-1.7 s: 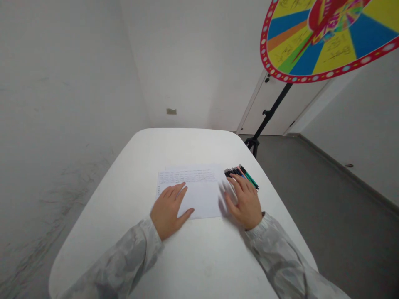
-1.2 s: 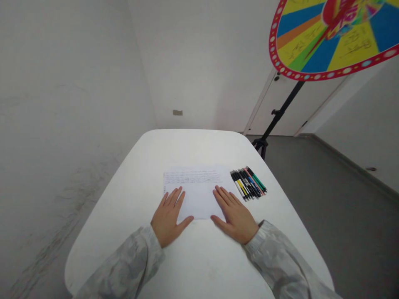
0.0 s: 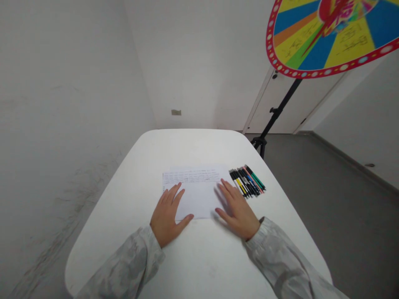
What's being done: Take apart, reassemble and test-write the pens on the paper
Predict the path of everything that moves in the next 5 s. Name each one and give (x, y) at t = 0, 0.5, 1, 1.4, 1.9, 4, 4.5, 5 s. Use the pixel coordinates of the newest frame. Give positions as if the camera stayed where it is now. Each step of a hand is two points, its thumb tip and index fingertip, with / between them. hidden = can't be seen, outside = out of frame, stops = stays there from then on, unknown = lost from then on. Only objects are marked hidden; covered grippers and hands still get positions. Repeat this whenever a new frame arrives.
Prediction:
bunch of assorted pens: (247, 182) (244, 178) (242, 176) (240, 175) (226, 182) (141, 193) stops
left hand: (190, 213)/(185, 191) (190, 212)/(186, 193) (191, 213)/(186, 193) (193, 214)/(187, 195) (193, 212)/(188, 192) (151, 195)/(151, 179) (148, 197)/(150, 182) (146, 201)/(144, 184)
right hand: (217, 207)/(220, 182) (240, 185)/(246, 169) (244, 183)/(242, 170) (243, 180)/(242, 172) (219, 172)/(224, 171) unknown

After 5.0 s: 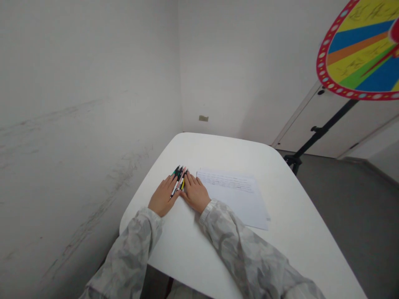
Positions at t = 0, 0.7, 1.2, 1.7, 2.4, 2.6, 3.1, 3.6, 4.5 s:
left hand: (180, 192)/(179, 177) (174, 194)/(176, 179) (171, 195)/(175, 182) (175, 194)/(177, 181) (177, 191)/(180, 179) (198, 198)/(201, 186) (215, 200)/(217, 194) (215, 206)/(217, 198) (223, 208)/(222, 189)
right hand: (179, 190)/(184, 174) (179, 192)/(184, 175) (179, 195)/(182, 176) (184, 195)/(179, 178) (248, 205)/(243, 194) (253, 206)/(253, 192) (248, 207)/(248, 193) (249, 207)/(248, 194) (240, 207)/(245, 187)

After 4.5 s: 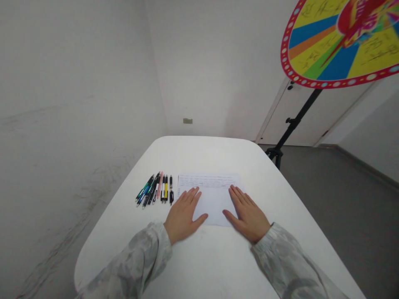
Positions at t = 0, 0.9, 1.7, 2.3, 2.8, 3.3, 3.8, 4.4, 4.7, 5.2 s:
black pen barrel: (171, 190) (171, 190) (171, 190) (171, 190) (190, 184) (202, 192) (200, 192) (202, 194) stops
sheet of paper with handwriting: (210, 199) (210, 199) (210, 199) (210, 199) (215, 201) (228, 206) (223, 205) (214, 202) stops
left hand: (206, 215)/(204, 194) (205, 216)/(200, 191) (205, 216)/(200, 191) (174, 190)/(169, 194) (187, 189)/(183, 191) (199, 198)/(195, 197) (197, 197)/(195, 196) (198, 197)/(195, 195) (199, 198)/(196, 196) (199, 199)/(198, 198)
right hand: (225, 211)/(228, 188) (226, 211)/(229, 187) (226, 211)/(230, 187) (231, 205)/(232, 188) (230, 199)/(228, 186) (216, 192)/(219, 190) (215, 194)/(211, 188) (217, 189)/(217, 196) (216, 190)/(220, 202) (218, 192)/(222, 202)

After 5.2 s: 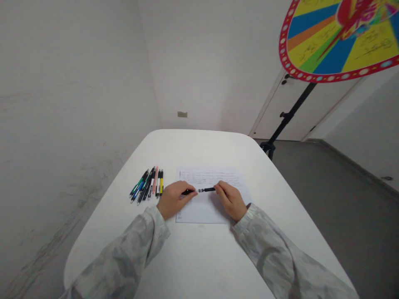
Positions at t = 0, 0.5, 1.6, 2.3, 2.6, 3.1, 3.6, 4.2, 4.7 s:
right hand: (215, 186)/(219, 196) (216, 188)/(216, 192) (216, 188)/(215, 193) (216, 187)/(215, 194) (216, 187)/(214, 191) (216, 188)/(215, 193) (215, 190)/(214, 190) (218, 187)/(213, 187) (216, 187)/(214, 186)

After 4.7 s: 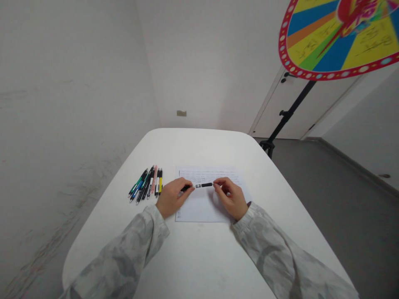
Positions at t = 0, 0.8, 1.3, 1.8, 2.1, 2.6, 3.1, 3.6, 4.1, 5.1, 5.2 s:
silver pen tip cone: hidden hidden hidden hidden hidden (215, 182) (217, 182) (208, 192) (209, 192) stops
right hand: (215, 185)/(214, 184) (215, 185)/(213, 184) (216, 184)/(215, 186) (218, 185)/(214, 184) (216, 185)/(212, 185) (219, 182)/(214, 180) (219, 182)/(216, 181) (209, 193)/(210, 194) (206, 201)/(205, 203) (215, 186)/(215, 188) (218, 184)/(218, 187)

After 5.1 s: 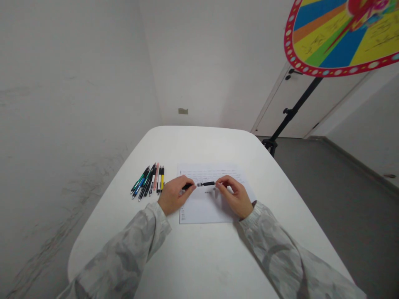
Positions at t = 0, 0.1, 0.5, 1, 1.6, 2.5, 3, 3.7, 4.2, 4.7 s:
black pen barrel: (199, 184) (198, 185) (187, 186) (188, 196) stops
thin ink refill: hidden (216, 182) (228, 176) (202, 192) (194, 196) (194, 196) (194, 196) (194, 196) (197, 189) (196, 189)
left hand: (194, 187)/(194, 187) (193, 186)/(193, 187) (187, 187)/(183, 191) (188, 197)/(182, 203) (197, 223)/(186, 200) (192, 214)/(186, 192) (190, 189)/(190, 183) (195, 189)/(192, 190) (198, 192)/(193, 189) (194, 191)/(193, 191)
right hand: (218, 184)/(217, 186) (220, 182)/(220, 185) (232, 174)/(233, 177) (203, 185)/(206, 188) (217, 200)/(214, 186) (224, 202)/(224, 181) (226, 199)/(223, 182) (214, 201)/(210, 193) (208, 200)/(208, 198) (213, 193)/(212, 192)

